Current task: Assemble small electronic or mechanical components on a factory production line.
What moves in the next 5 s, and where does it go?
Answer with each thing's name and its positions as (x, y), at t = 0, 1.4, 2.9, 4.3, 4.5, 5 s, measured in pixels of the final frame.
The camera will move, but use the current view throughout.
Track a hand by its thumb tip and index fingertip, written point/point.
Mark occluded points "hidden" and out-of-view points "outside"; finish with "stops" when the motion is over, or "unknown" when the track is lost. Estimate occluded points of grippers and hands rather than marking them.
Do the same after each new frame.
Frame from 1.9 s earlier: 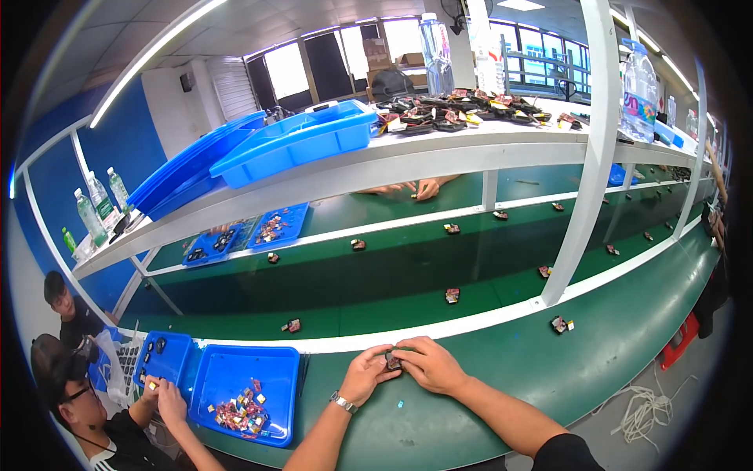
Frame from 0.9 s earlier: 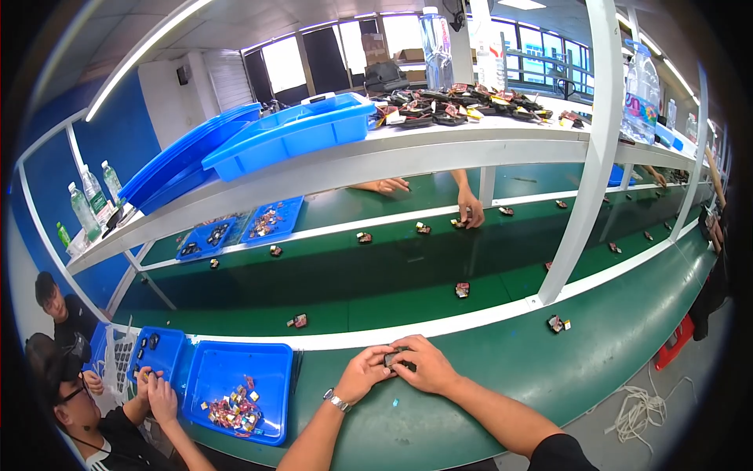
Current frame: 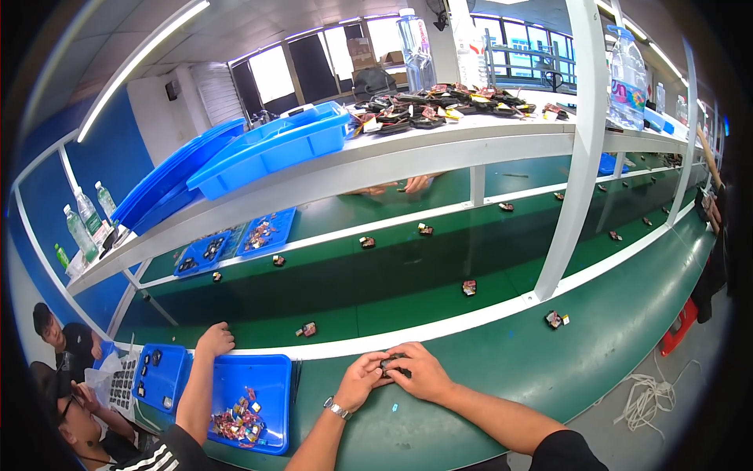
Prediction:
small black electronic module with wires: (387, 366) (388, 364) (385, 366) (394, 364) (413, 334) (436, 313)
left hand: (382, 370)/(387, 357) (379, 368)/(384, 356) (382, 366)/(385, 355) (384, 368)/(383, 354) (369, 360)/(366, 348) (369, 357)/(372, 352)
right hand: (391, 373)/(390, 368) (388, 373)/(383, 365) (392, 369)/(391, 362) (395, 362)/(395, 354) (417, 324)/(420, 319) (416, 300)/(424, 286)

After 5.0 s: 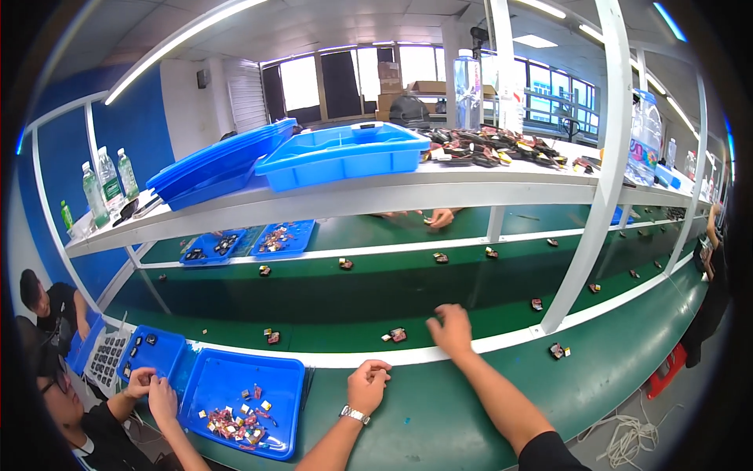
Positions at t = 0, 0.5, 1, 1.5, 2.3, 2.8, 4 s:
small black electronic module with wires: (460, 333) (481, 315) stops
small black electronic module with wires: (397, 336) (404, 342) (412, 383) stops
left hand: (383, 371)/(385, 367) (381, 365)/(385, 363) (399, 378)/(407, 372) (397, 377)/(400, 368) (405, 388)/(408, 372) (399, 384)/(407, 373) (399, 383)/(402, 373)
right hand: (432, 322)/(441, 310) (407, 349)/(413, 326) (423, 385)/(413, 358) (417, 384)/(409, 375) (414, 387)/(413, 382) (411, 389)/(410, 383) (409, 389)/(405, 381)

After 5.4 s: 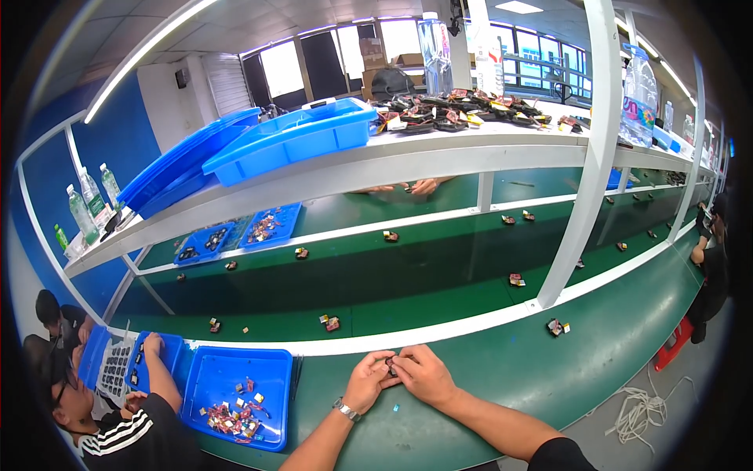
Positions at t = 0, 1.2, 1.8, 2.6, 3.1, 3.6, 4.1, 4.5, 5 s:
small black electronic module with wires: (392, 366) (422, 335) (437, 318) (455, 298) stops
small black electronic module with wires: (331, 323) (331, 323) (331, 323) (388, 363) (397, 378) (395, 374) (393, 370) stops
left hand: (387, 366)/(392, 355) (380, 365)/(377, 350) (371, 356)/(373, 353) (368, 352)/(370, 346) (387, 367)/(391, 352) (386, 370)/(389, 357) (386, 374)/(388, 357) (385, 371)/(388, 357) (383, 367)/(387, 357)
right hand: (397, 368)/(396, 362) (415, 331)/(415, 328) (400, 306)/(406, 296) (404, 354)/(400, 335) (405, 368)/(395, 352) (401, 377)/(395, 370) (395, 373)/(394, 369) (396, 373)/(393, 369) (393, 372)/(389, 365)

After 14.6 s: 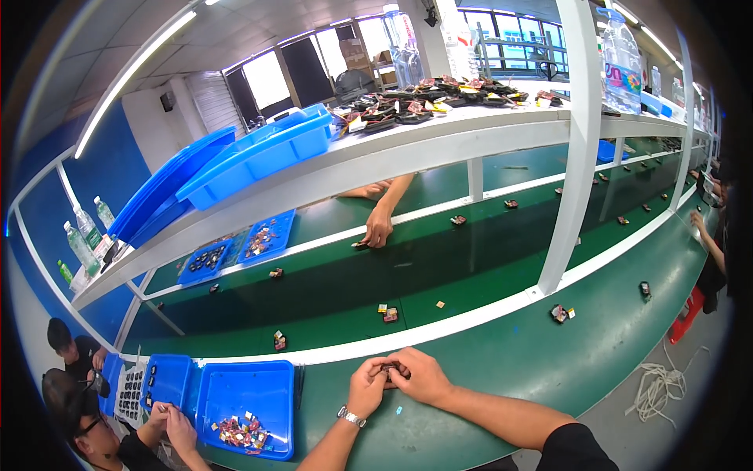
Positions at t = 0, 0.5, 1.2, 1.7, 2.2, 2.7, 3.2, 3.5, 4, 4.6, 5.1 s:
small black electronic module with wires: (389, 370) (424, 331) (482, 290) stops
small black electronic module with battery: (645, 290) (645, 290) (641, 296) (606, 330) (386, 388) (375, 373) (377, 373) (376, 374) (381, 372) (375, 370) (368, 369)
left hand: (384, 370)/(389, 361) (376, 362)/(372, 349) (373, 364)/(378, 358) (378, 360)/(383, 356) (379, 357)/(390, 354) (377, 361)/(383, 346) stops
right hand: (393, 370)/(389, 361) (417, 319)/(421, 314) (624, 296)/(640, 283) (586, 334)/(603, 310) (401, 384)/(383, 350) (399, 364)/(391, 336) (399, 364)/(395, 356) (400, 366)/(396, 363) (401, 356)/(396, 357) (402, 360)/(397, 358) (400, 368)/(397, 365)

